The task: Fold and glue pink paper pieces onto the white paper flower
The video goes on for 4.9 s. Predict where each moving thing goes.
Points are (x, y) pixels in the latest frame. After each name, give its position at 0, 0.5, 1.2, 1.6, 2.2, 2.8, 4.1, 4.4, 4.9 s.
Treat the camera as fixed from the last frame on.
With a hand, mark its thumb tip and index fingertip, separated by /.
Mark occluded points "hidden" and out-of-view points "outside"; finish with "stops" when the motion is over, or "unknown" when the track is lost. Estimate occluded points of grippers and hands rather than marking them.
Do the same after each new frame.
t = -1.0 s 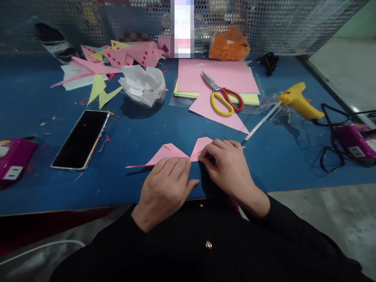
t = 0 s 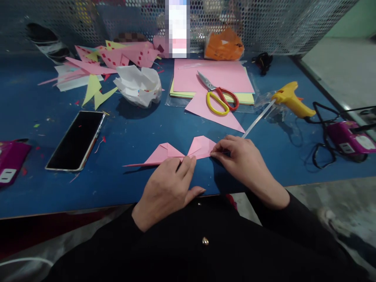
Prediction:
left hand: (206, 187)/(197, 158) (208, 188)/(197, 158) (214, 189)/(202, 154) (214, 188)/(203, 154) (212, 186)/(201, 158) (210, 192)/(196, 161) (158, 160)/(156, 166) (145, 161)/(145, 167) (125, 165)/(126, 171)
right hand: (213, 151)/(214, 155) (220, 149)/(220, 153) (225, 148)/(225, 151) (225, 146)/(227, 149) (209, 166)/(204, 154) (207, 180)/(212, 151) (176, 191)/(175, 161) (174, 192)/(175, 161) (175, 192)/(170, 163)

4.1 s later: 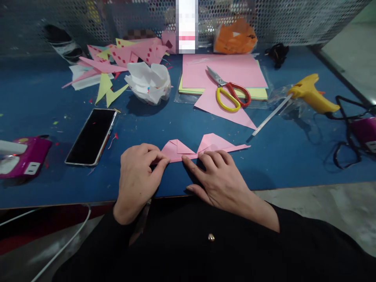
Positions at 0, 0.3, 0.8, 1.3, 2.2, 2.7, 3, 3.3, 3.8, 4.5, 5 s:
left hand: (167, 155)/(165, 161) (155, 156)/(154, 163) (135, 160)/(137, 166) (185, 180)/(181, 160) (155, 183)/(154, 162) (192, 190)/(184, 162) (194, 190)/(187, 162) (197, 187)/(190, 159) (175, 185)/(170, 159) (175, 175)/(176, 161) (171, 177)/(168, 163)
right hand: (185, 187)/(184, 157) (183, 188)/(184, 157) (184, 188)/(179, 159) (184, 186)/(179, 159) (190, 182)/(181, 159) (191, 181)/(183, 160) (194, 182)/(188, 159) (201, 183)/(194, 161) (230, 172)/(227, 151) (216, 164)/(211, 151) (215, 168)/(213, 149)

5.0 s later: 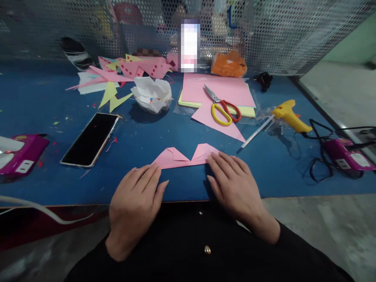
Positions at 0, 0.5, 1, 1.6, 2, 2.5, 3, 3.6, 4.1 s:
left hand: (166, 182)/(165, 169) (181, 183)/(182, 169) (176, 175)/(182, 169) (177, 166)/(180, 172) (183, 173)/(188, 165) (186, 172)/(189, 163) (189, 174)/(191, 161) stops
right hand: (208, 175)/(207, 158) (199, 177)/(195, 161) (199, 177)/(195, 161) (199, 176)/(195, 160) (199, 176)/(195, 159) (199, 177)/(195, 159) (194, 180)/(190, 161) (206, 179)/(205, 159) (213, 178)/(214, 159)

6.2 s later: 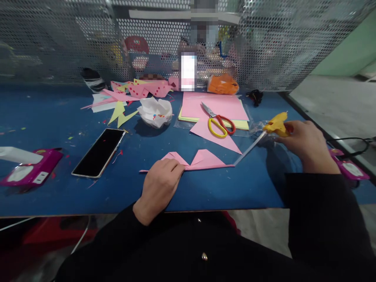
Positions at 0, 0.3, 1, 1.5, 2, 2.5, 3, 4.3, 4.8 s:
yellow hot glue gun: (278, 125) (265, 136) (217, 179) (210, 181) (210, 180) (210, 181) (213, 181) (240, 179) (242, 177)

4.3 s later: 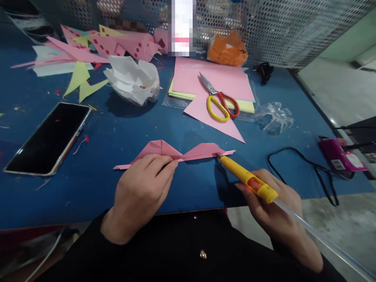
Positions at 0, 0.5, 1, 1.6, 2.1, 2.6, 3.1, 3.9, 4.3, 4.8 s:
yellow hot glue gun: (249, 179) (251, 178) (254, 177) (258, 177) (258, 192) (186, 187) (160, 188) (155, 191) (159, 190) (162, 191)
left hand: (174, 170)/(180, 161) (174, 170)/(180, 162) (173, 170)/(180, 161) (174, 170)/(180, 162) (165, 171)/(171, 164) (121, 170)/(127, 161) (121, 181)/(132, 173) (117, 182)/(132, 172) stops
right hand: (239, 182)/(246, 185) (241, 181)/(248, 186) (244, 181)/(252, 187) (248, 180)/(256, 186) (240, 192)/(240, 193) (184, 190)/(190, 187) (162, 191)/(171, 189) (159, 193)/(171, 193) (162, 193)/(175, 194) (166, 193)/(177, 192)

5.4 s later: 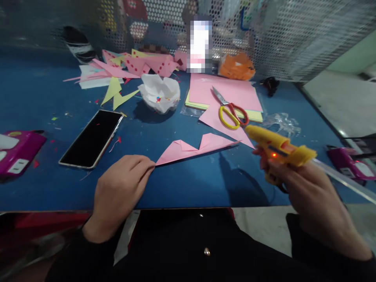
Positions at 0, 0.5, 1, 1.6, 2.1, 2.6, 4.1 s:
folded pink paper with two peaks: (198, 152) (196, 154) (197, 155) (194, 156) (196, 163) stops
yellow hot glue gun: (280, 148) (293, 116) (299, 123) stops
left hand: (153, 168)/(155, 166) (148, 168)/(150, 163) (149, 167)/(151, 164) (145, 168)/(148, 167) (184, 192)/(189, 175) (205, 204)/(196, 170) (201, 203)/(183, 166)
right hand: (268, 158)/(260, 158) (294, 126)/(295, 123) (263, 131)/(263, 126) (209, 151)/(208, 155) (213, 158)/(210, 164) (211, 157)/(209, 161) (213, 189)/(218, 161)

